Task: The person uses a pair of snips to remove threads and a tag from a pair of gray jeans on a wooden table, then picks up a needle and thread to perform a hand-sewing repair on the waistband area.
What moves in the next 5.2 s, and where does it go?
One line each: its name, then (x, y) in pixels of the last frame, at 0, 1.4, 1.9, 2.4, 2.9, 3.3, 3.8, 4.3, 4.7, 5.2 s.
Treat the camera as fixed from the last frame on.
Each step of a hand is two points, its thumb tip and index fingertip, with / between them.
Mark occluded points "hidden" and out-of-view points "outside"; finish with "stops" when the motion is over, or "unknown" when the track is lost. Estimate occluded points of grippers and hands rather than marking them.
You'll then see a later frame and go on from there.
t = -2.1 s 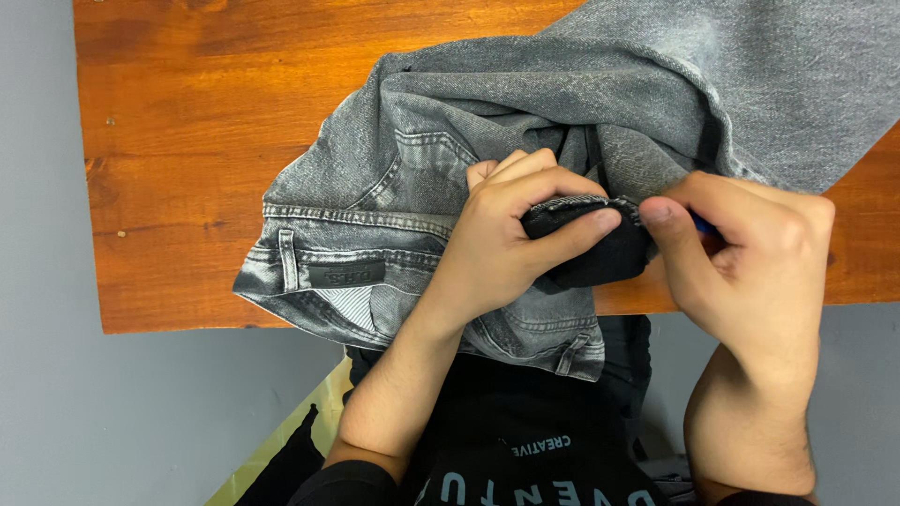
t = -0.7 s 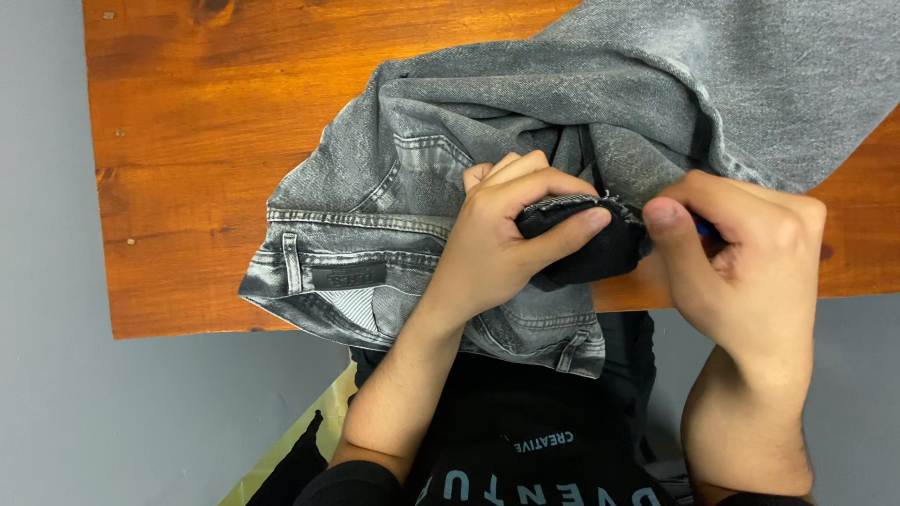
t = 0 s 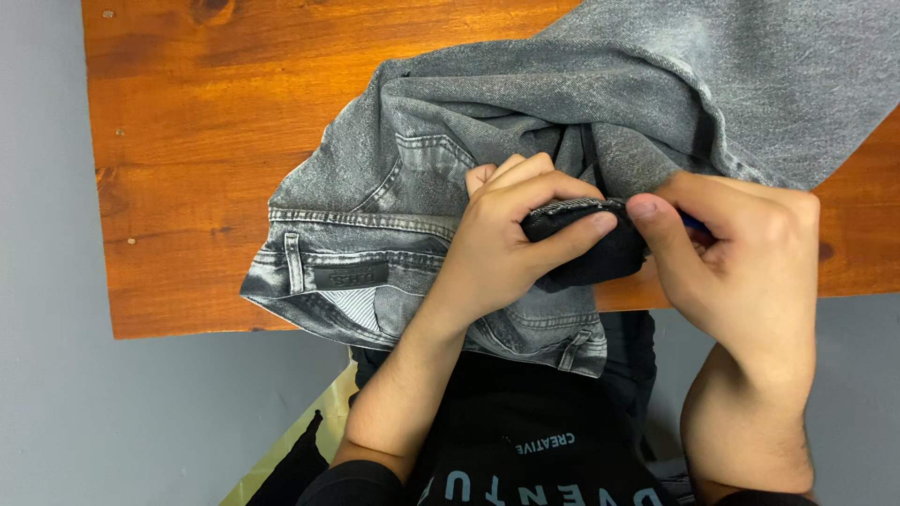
gray jeans: (577, 162) (580, 157) (584, 159) (582, 157) (582, 162) (559, 159) (515, 157) (576, 157) (606, 151) (604, 154)
blue-handled thread snips: (690, 221) (748, 224) (749, 233) (755, 214) (757, 230) (561, 202) (528, 210) (599, 221) (656, 230) (625, 246)
left hand: (608, 230)/(604, 222) (526, 214)/(534, 218) (538, 246)/(537, 198) (544, 238)/(549, 218) (519, 232)/(524, 240) (489, 237)/(490, 238) (483, 244)/(485, 252) (778, 429)/(809, 429) (546, 296)/(612, 275) (525, 313)/(551, 300)
right hand: (640, 196)/(689, 260) (671, 215)/(667, 203) (669, 221)/(659, 205) (683, 200)/(660, 199) (695, 209)/(696, 198) (559, 244)/(658, 229) (534, 218)/(629, 211) unknown

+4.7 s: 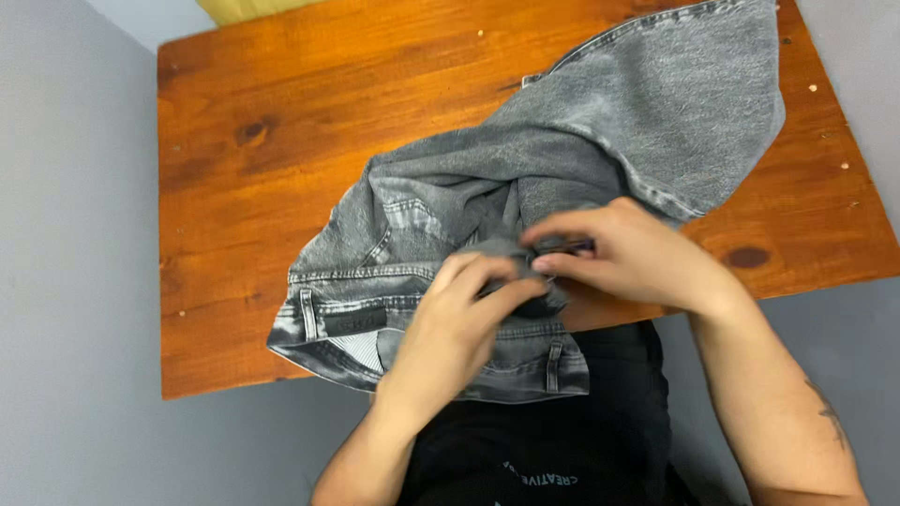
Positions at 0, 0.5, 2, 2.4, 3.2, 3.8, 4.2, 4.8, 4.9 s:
gray jeans: (534, 197) (540, 200) (515, 207) (493, 212) (518, 191) (526, 195) (547, 184) (542, 191) (548, 179)
blue-handled thread snips: (577, 249) (565, 267) (696, 169) stops
left hand: (497, 308)/(539, 283) (490, 329)/(507, 315) (425, 326)/(451, 322) (463, 347)/(476, 327) (478, 252)/(502, 232) (485, 258)/(493, 242) (509, 245)/(511, 197) (495, 144)/(499, 152) (485, 182)/(464, 137)
right hand: (539, 272)/(524, 244) (541, 271)/(530, 261) (478, 259)/(502, 265) (482, 309)/(471, 298) (524, 276)/(546, 254) (518, 293)/(499, 289) (531, 292)/(562, 272) (495, 349)/(507, 327) (497, 336)/(507, 314)

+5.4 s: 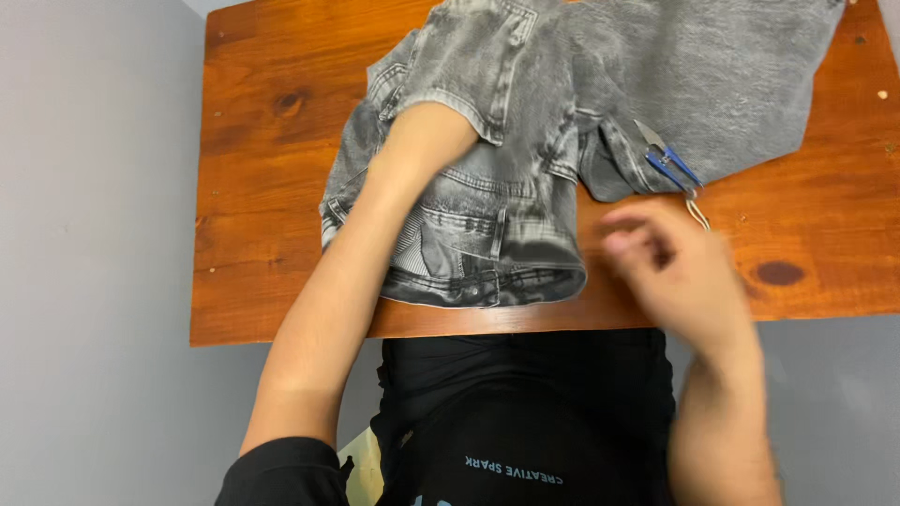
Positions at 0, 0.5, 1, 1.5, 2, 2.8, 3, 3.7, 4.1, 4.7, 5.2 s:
gray jeans: (555, 126) (524, 126) (488, 147) (532, 177) (545, 177) (545, 197) (515, 195) (515, 196) (505, 196) (492, 179) (462, 197)
blue-handled thread snips: (665, 157) (706, 168) (746, 179) (785, 189) (796, 176) (737, 244) (710, 243) (531, 260) (533, 227) (536, 180) (452, 231)
left hand: (462, 125)/(478, 117) (348, 243)/(327, 187) (292, 226)/(299, 204) (310, 257)/(311, 275) (307, 253)/(319, 281) (329, 285)/(308, 267) (460, 263)/(445, 216) (453, 237)/(470, 253) (439, 196)/(456, 204) (339, 244)/(295, 232) (325, 288)/(330, 268)
right hand: (603, 247)/(607, 226) (656, 176)/(672, 180) (589, 226)/(583, 226) (758, 199)/(748, 213) (779, 159)/(751, 179) (707, 225)/(707, 227) (664, 209)/(670, 216) (469, 263)/(483, 236) (514, 225)/(536, 220) (500, 172)/(503, 154) (453, 240)/(437, 185)

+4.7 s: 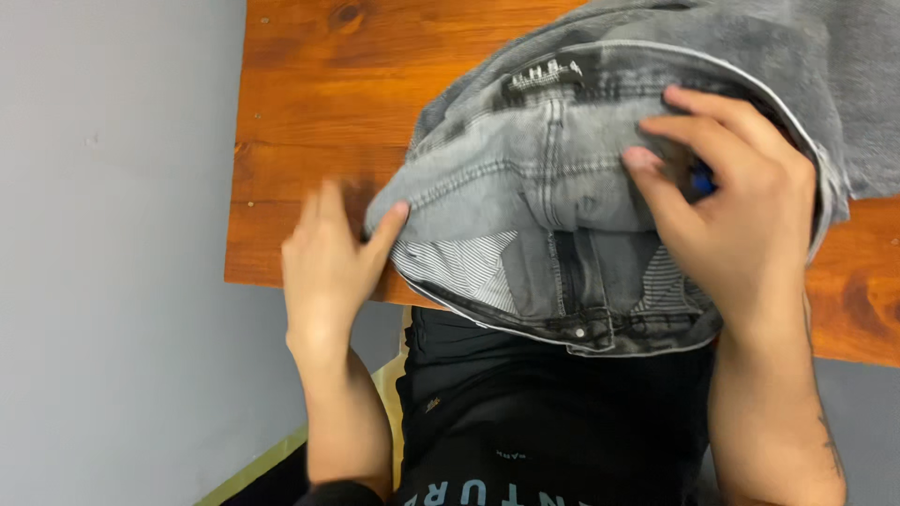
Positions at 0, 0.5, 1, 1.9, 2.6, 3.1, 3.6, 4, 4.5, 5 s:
gray jeans: (619, 162) (573, 177) (570, 178) (583, 169) (574, 181) (574, 183) (589, 177) (573, 186) (587, 187) (589, 191)
blue-handled thread snips: (699, 179) (560, 217) (693, 130) (641, 132) (606, 196) (586, 232) (612, 283) (589, 250) (582, 258) (581, 249)
left hand: (408, 208)/(357, 184) (386, 257)/(393, 233) (361, 287)/(409, 245) (441, 246)/(428, 255) (496, 220)/(500, 227) (492, 213)/(500, 209) (506, 190)/(522, 153) (500, 193)/(516, 151) (506, 209)/(507, 182) (509, 216)/(508, 196)
right hand: (636, 155)/(646, 131) (543, 223)/(541, 156) (635, 116)/(622, 131) (572, 135)/(571, 161) (576, 160)/(553, 168) (531, 225)/(541, 227) (595, 270)/(602, 252) (561, 265)/(597, 234) (553, 258)/(591, 250) (554, 246)/(585, 254)

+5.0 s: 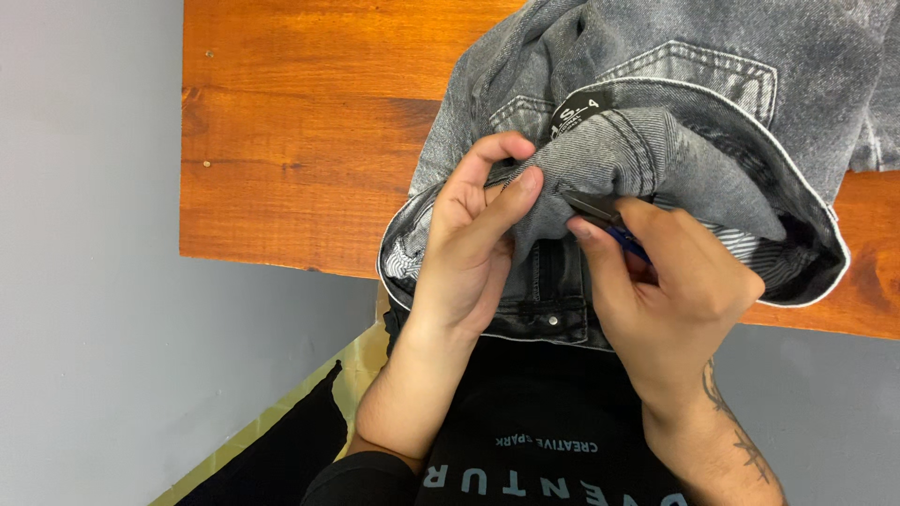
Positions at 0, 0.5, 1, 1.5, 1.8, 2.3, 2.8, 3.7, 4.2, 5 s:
gray jeans: (630, 155) (633, 154) (631, 156) (630, 158) (636, 158) (637, 145) (645, 134) (651, 133) (660, 135) (655, 139)
blue-handled thread snips: (610, 222) (618, 233) (617, 239) (620, 239) (621, 225) (621, 219) (625, 219) (630, 228) (622, 221) (643, 234)
left hand: (533, 184)/(529, 160) (529, 181)/(523, 160) (533, 183)/(527, 159) (545, 190)/(536, 168) (553, 192)/(545, 168) (547, 185)/(541, 158) (550, 189)/(551, 153) (535, 168)/(530, 140) (547, 178)/(542, 151) (566, 201)/(560, 170)
right hand: (579, 219)/(613, 228) (582, 226)/(618, 230) (585, 228)/(619, 237) (585, 228)/(621, 231) (593, 219)/(622, 234) (594, 215)/(623, 230) (599, 215)/(626, 228) (596, 227)/(630, 223) (591, 222)/(621, 231) (604, 232)/(639, 230)

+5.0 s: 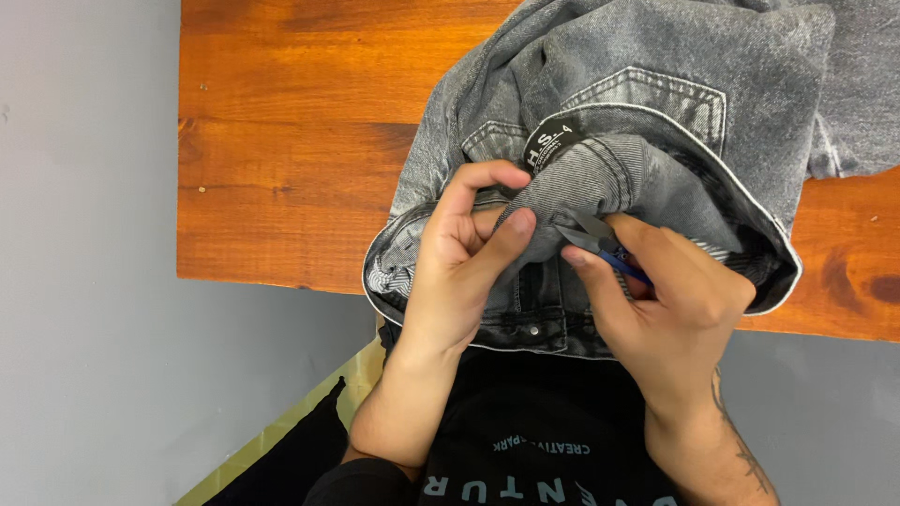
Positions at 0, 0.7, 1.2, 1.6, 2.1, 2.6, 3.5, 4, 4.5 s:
gray jeans: (607, 162) (606, 169) (604, 166) (604, 167) (600, 166) (609, 170) (569, 134) (575, 136) (611, 107)
blue-handled thread snips: (607, 249) (602, 241) (606, 243) (600, 242) (609, 248) (678, 155) outside (689, 96) outside
left hand: (530, 220)/(524, 192) (527, 223)/(528, 193) (524, 219)/(524, 185) (528, 222)/(528, 190) (518, 207)/(513, 175) (522, 219)/(526, 146) (439, 14)/(490, 2) (365, 32)/outside (543, 154)/(500, 118)
right hand: (571, 248)/(604, 245) (566, 240)/(599, 254) (571, 241)/(604, 244) (569, 240)/(600, 248) (580, 244)/(606, 245) (587, 157)/(636, 206) outside (623, 88)/(656, 131) outside/(702, 18)

